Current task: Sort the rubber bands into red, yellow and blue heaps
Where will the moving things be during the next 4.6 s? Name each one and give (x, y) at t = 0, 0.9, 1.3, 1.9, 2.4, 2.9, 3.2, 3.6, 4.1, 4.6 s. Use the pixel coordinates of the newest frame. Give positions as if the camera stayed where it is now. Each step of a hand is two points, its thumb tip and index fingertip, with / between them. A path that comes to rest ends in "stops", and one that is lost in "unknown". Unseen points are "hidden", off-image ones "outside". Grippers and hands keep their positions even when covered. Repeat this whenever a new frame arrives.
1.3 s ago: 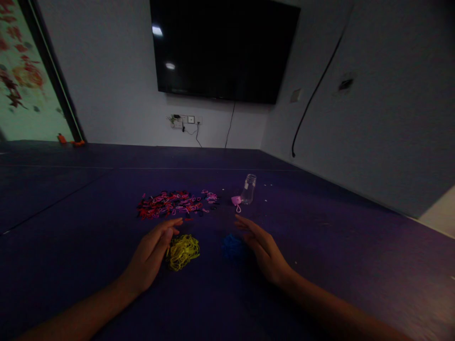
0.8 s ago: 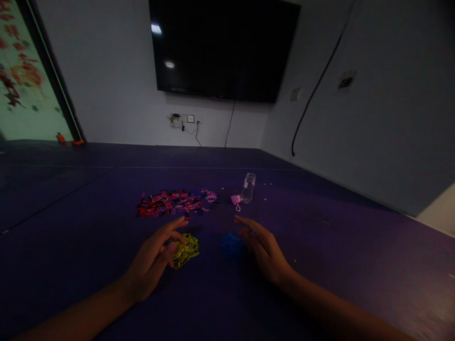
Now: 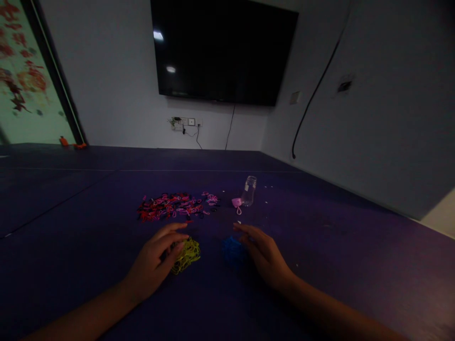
left hand: (182, 244)/(190, 241) (187, 247)/(189, 251) (188, 244)/(191, 250) (189, 245)/(193, 251) (188, 245)/(192, 251) (190, 244)/(194, 250) (192, 243)/(195, 252) stops
right hand: (245, 238)/(233, 227) (241, 233)/(230, 226) (211, 198)/(204, 194) (209, 199)/(204, 198) (203, 197)/(198, 193) (200, 197)/(193, 198) (195, 199)/(190, 200) (191, 199)/(190, 200) (211, 194)/(206, 197) (211, 195)/(206, 197)

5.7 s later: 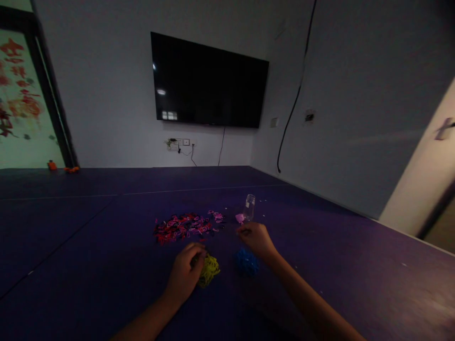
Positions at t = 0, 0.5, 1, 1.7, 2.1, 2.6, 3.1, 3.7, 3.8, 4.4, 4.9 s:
blue rubber band: (238, 235) (243, 250) hidden hidden hidden hidden hidden hidden hidden hidden hidden
left hand: (205, 253)/(209, 258) (204, 251)/(207, 255) (202, 249)/(204, 254) (206, 255)/(204, 263) (205, 257)/(205, 258) (210, 264)/(210, 251) stops
right hand: (240, 235)/(234, 234) (247, 251)/(240, 249) (254, 247)/(243, 245) (258, 244)/(249, 246) (255, 247)/(245, 248) (252, 248)/(243, 248) (253, 248)/(242, 239) stops

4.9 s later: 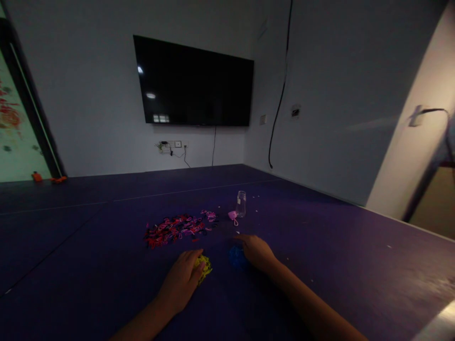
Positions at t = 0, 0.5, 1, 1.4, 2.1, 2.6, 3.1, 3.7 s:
left hand: (203, 264)/(206, 252) (203, 264)/(207, 253) (203, 264)/(207, 253) (202, 265)/(207, 254) (203, 265)/(208, 254) (203, 264)/(207, 253) (202, 264)/(206, 253) (193, 251)/(197, 249)

